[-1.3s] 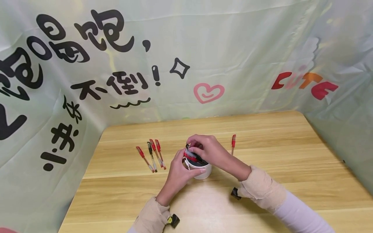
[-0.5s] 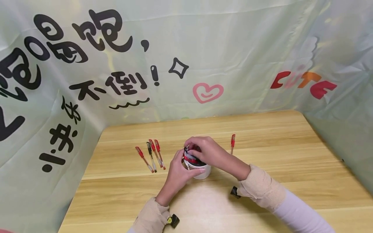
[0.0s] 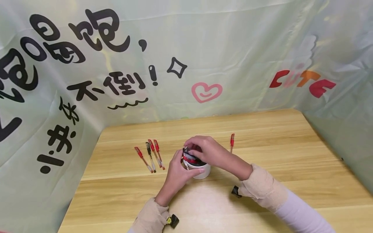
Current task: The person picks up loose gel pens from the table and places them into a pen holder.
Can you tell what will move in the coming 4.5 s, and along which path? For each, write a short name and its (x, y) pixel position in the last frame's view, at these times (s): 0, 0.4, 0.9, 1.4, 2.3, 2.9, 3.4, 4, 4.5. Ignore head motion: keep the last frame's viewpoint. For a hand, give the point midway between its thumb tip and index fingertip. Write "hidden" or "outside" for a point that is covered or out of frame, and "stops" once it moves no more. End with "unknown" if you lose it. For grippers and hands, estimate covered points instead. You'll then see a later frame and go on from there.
red gel pen: (232, 144) (232, 144) (232, 144) (232, 144) (231, 153) (235, 154) (236, 154) (234, 150) (228, 146)
right hand: (190, 150) (195, 144) (208, 133) (221, 128) (235, 137) (238, 140) (237, 141) (234, 136) (227, 127)

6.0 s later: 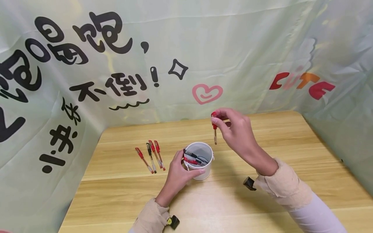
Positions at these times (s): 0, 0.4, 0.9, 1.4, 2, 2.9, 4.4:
red gel pen: (214, 128) (208, 130) (195, 143) (194, 145) (193, 146) (192, 149) (195, 153)
right hand: (216, 118) (210, 122) (194, 137) (192, 141) (190, 144) (190, 148) (203, 152)

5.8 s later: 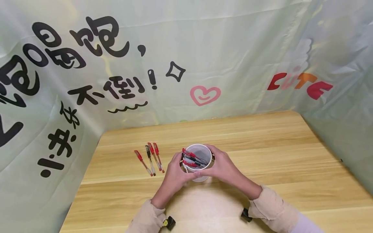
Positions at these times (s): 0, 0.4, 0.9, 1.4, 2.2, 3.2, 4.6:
red gel pen: (143, 163) (143, 163) (143, 163) (144, 165) (138, 166) (137, 156) (166, 134)
left hand: (199, 162) (197, 164) (169, 158) (144, 151) (140, 157) (140, 155) (165, 122)

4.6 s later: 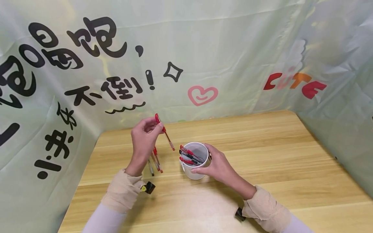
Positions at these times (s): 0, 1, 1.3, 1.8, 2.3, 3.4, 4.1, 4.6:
red gel pen: (165, 132) (178, 140) (181, 144) (183, 148) (185, 151) (188, 154) stops
left hand: (163, 122) (176, 132) (179, 137) (182, 142) (185, 146) (183, 146) (168, 141) (154, 142)

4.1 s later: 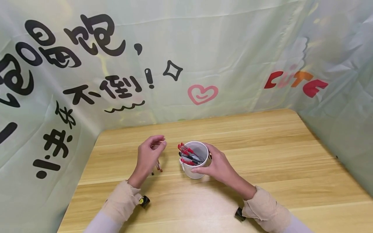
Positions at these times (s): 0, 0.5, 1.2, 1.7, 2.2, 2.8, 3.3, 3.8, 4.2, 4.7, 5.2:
black gel pen: (152, 173) (152, 173) (148, 160) (145, 162) (141, 162) (149, 152) (156, 146) (162, 139) (168, 137) (172, 137) (176, 142)
left hand: (168, 140) (153, 141) (148, 150) (148, 155) (145, 157) (152, 143) (159, 137) (164, 131) (168, 130) (171, 132) (175, 136)

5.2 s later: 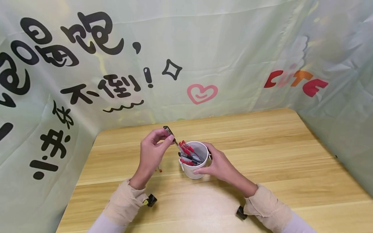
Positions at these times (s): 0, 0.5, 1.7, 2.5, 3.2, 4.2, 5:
black gel pen: (175, 142) (180, 147) (185, 152) stops
left hand: (174, 136) (179, 142) (182, 150) (175, 145) (158, 142) (150, 147) (152, 152)

